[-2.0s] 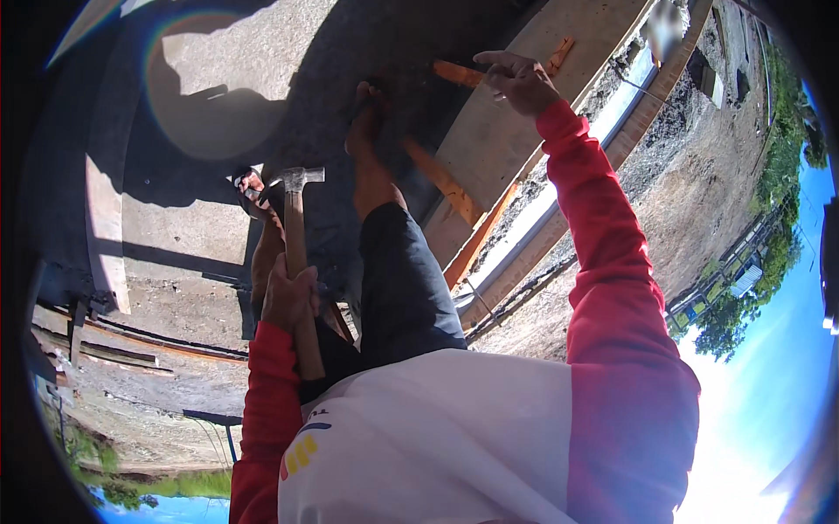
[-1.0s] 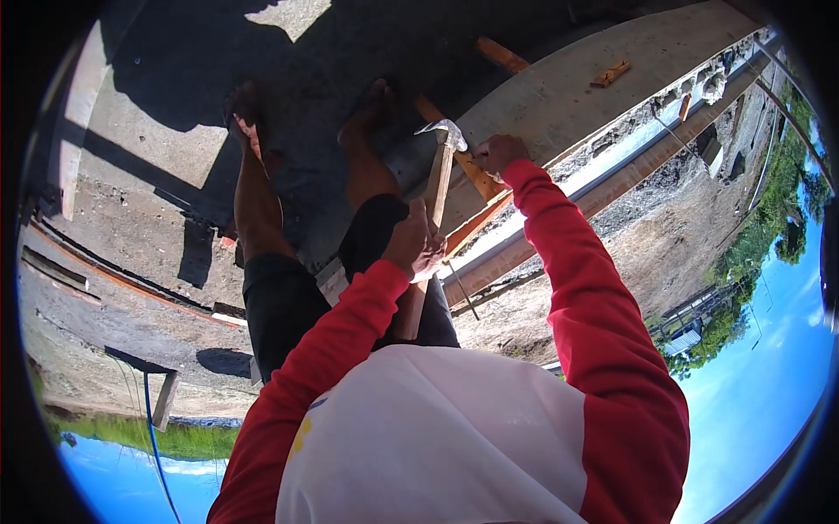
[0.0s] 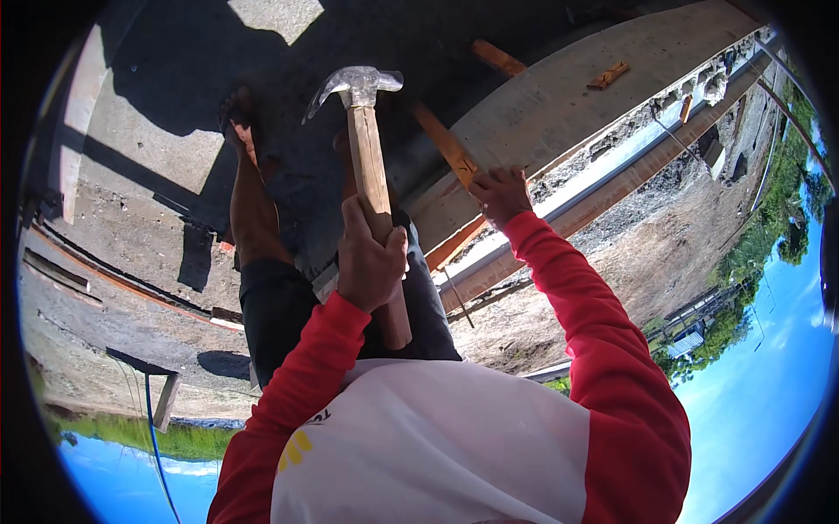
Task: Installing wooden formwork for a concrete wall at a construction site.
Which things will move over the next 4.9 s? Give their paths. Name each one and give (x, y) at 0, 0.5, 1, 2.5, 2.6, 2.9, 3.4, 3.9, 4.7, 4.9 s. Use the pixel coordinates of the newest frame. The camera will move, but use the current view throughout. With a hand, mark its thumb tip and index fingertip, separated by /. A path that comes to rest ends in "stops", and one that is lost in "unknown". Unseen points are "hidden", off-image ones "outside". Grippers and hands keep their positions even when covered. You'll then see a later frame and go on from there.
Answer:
claw hammer with wooden handle: (372, 183) (386, 179) (434, 212) (331, 207) (249, 234) (134, 296) (313, 213) (413, 272) (597, 180) (603, 178)
long reddish wooden plank: (456, 242) (456, 242) (456, 242) (456, 242) (469, 235) (447, 229) (448, 254) (533, 357) (534, 295) (557, 268)
left hand: (403, 234)/(382, 216) (423, 236)/(401, 222) (434, 235)/(420, 219) (338, 261)/(327, 240) (263, 281)/(251, 263) (150, 332)/(136, 322) (288, 308)/(265, 250) (355, 374)/(307, 334) (595, 188)/(585, 185) (597, 183)/(591, 188)
right hand: (485, 200)/(477, 189) (482, 199)/(476, 190) (482, 198)/(477, 190) (496, 223)/(499, 198) (485, 253)/(500, 234) (460, 247)/(468, 247) (468, 270)/(465, 267) (538, 368)/(543, 370) (546, 305)/(551, 300) (569, 285)/(570, 282)

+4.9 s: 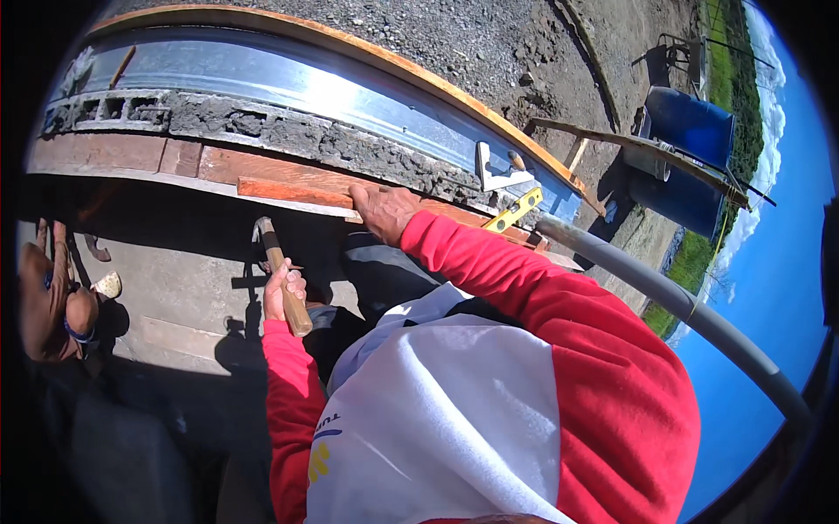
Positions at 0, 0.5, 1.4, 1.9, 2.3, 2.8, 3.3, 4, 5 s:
claw hammer with wooden handle: (278, 266) (249, 327) (225, 394) (196, 384) (128, 361) (125, 344) (108, 331) (134, 327) (233, 367)
long reddish wooden plank: (367, 202) (371, 284) (175, 186) (178, 105) (214, 111) (153, 133) (153, 133) (153, 133) (268, 136)
left hand: (284, 265)/(289, 259) (256, 336)/(259, 335) (237, 400)/(239, 401) (204, 390)/(206, 391) (138, 376)/(138, 374) (133, 354)/(133, 355) (112, 341)/(114, 344) (142, 348)/(145, 346) (249, 385)/(241, 384)
right hand: (372, 209)/(371, 199) (376, 294)/(377, 285) (188, 134)/(185, 106) (185, 104)/(188, 83) (222, 101)/(229, 82) unknown

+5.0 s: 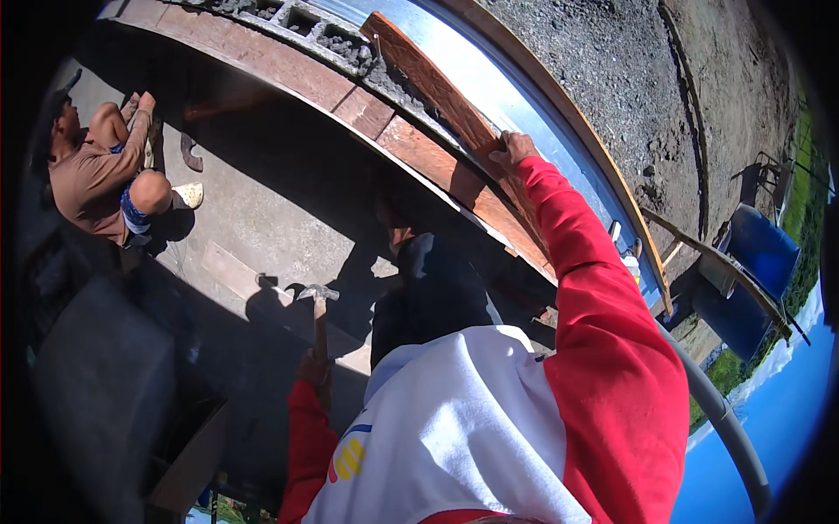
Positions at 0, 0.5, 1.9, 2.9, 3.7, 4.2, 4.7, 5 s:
claw hammer with wooden handle: (321, 338) (386, 393) (451, 295) (462, 268) (445, 274) (452, 263) (447, 277) (445, 269)
long reddish wooden plank: (482, 141) (536, 234) (501, 200) stops
left hand: (332, 362)/(320, 357) (399, 406)/(390, 404) (470, 304)/(465, 303) (479, 280)/(477, 272) (467, 281)/(465, 277) (475, 273)/(470, 270) (470, 284)/(468, 282) (465, 277)/(462, 272)
right hand: (496, 156)/(507, 146) (547, 234)/(549, 225) (549, 212)/(544, 206) (423, 192)/(418, 186) (427, 184)/(412, 181) (431, 182)/(413, 179) (437, 175)/(417, 182) (423, 179)/(422, 177)

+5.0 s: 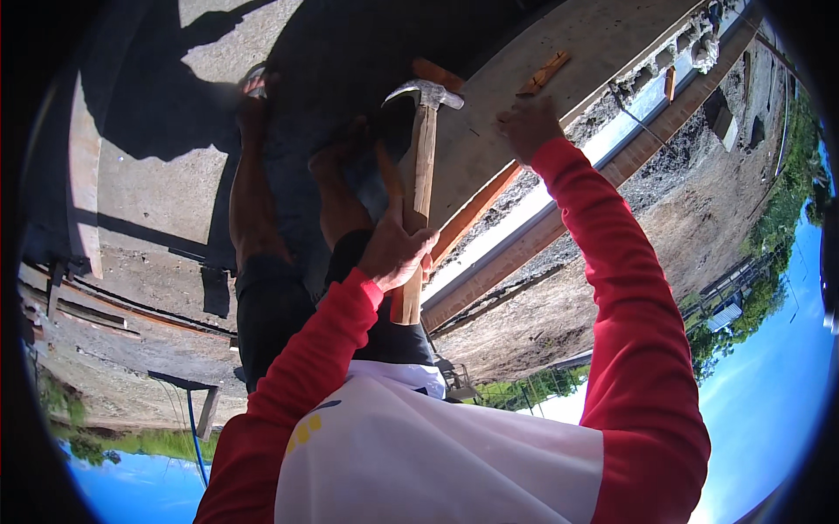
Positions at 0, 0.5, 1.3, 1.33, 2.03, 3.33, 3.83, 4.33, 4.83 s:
claw hammer with wooden handle: (418, 190) (409, 182) (436, 222) (433, 224) (437, 206) (409, 198) (440, 213) (433, 124) outside
left hand: (438, 234)/(422, 218) (439, 245)/(420, 231) (445, 239)/(455, 235) (442, 239)/(454, 235) (455, 254)/(439, 239) (412, 241)/(403, 221) (437, 244)/(429, 231) (429, 162)/(411, 159) outside
right hand: (510, 131)/(502, 124) (509, 125)/(509, 123) (507, 128)/(507, 124) (507, 128)/(507, 125) (510, 129)/(510, 125) (551, 163)/(556, 135) (506, 218)/(511, 206) (628, 98)/(628, 89) (710, 87)/(705, 85)

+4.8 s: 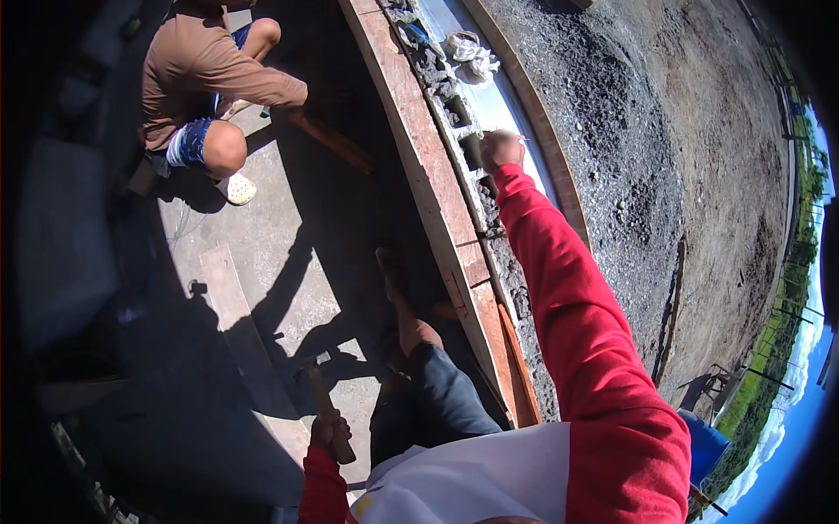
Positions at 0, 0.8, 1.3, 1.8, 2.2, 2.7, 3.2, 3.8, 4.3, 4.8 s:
claw hammer with wooden handle: (324, 400) (330, 284) (306, 291) (300, 396) (401, 457) (469, 442) (469, 448) (480, 432) (471, 424) (485, 425)
left hand: (337, 412)/(336, 414) (342, 301)/(333, 307) (318, 309)/(311, 313) (312, 417)/(306, 411) (416, 479)/(410, 471) (478, 456)/(472, 451) (488, 462)/(480, 455) (486, 441)/(490, 446) (478, 435)/(492, 443) (495, 436)/(487, 437)
right hand: (488, 140)/(488, 140) (449, 34)/(456, 34) (477, 28)/(480, 35) (511, 292)/(508, 284) (501, 333)/(499, 326) (525, 377)/(521, 372) (473, 366)/(474, 363) (482, 364)/(473, 358) (497, 363)/(486, 360) (489, 360)/(489, 357)

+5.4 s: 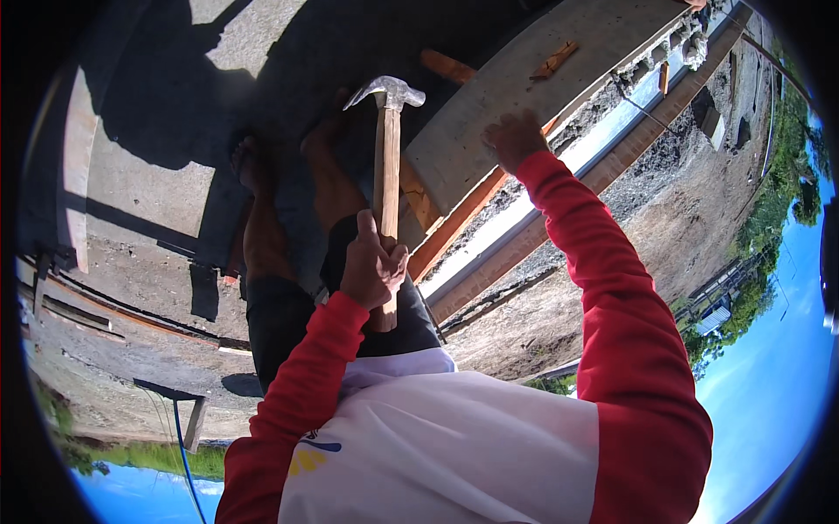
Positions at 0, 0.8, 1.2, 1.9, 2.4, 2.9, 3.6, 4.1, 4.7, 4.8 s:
claw hammer with wooden handle: (385, 190) (360, 205) (197, 286) (409, 101) outside hidden hidden hidden hidden hidden
long reddish wooden plank: (465, 212) (465, 212) (479, 203) (434, 223) (489, 298) (537, 263) (649, 117) (677, 54) (688, 57) (699, 57)
left hand: (401, 239)/(397, 236) (369, 261)/(355, 240) (211, 334)/(194, 318) (364, 180)/(355, 140) (147, 52)/(157, 21) unknown
right hand: (500, 143)/(491, 140) (499, 143)/(499, 145) (496, 213)/(503, 202) (462, 248)/(465, 247) (512, 338)/(517, 340) (562, 315)/(562, 312) (692, 156)/(684, 159) (720, 85)/(706, 93) (727, 89)/(711, 84) (735, 85)/(723, 86)

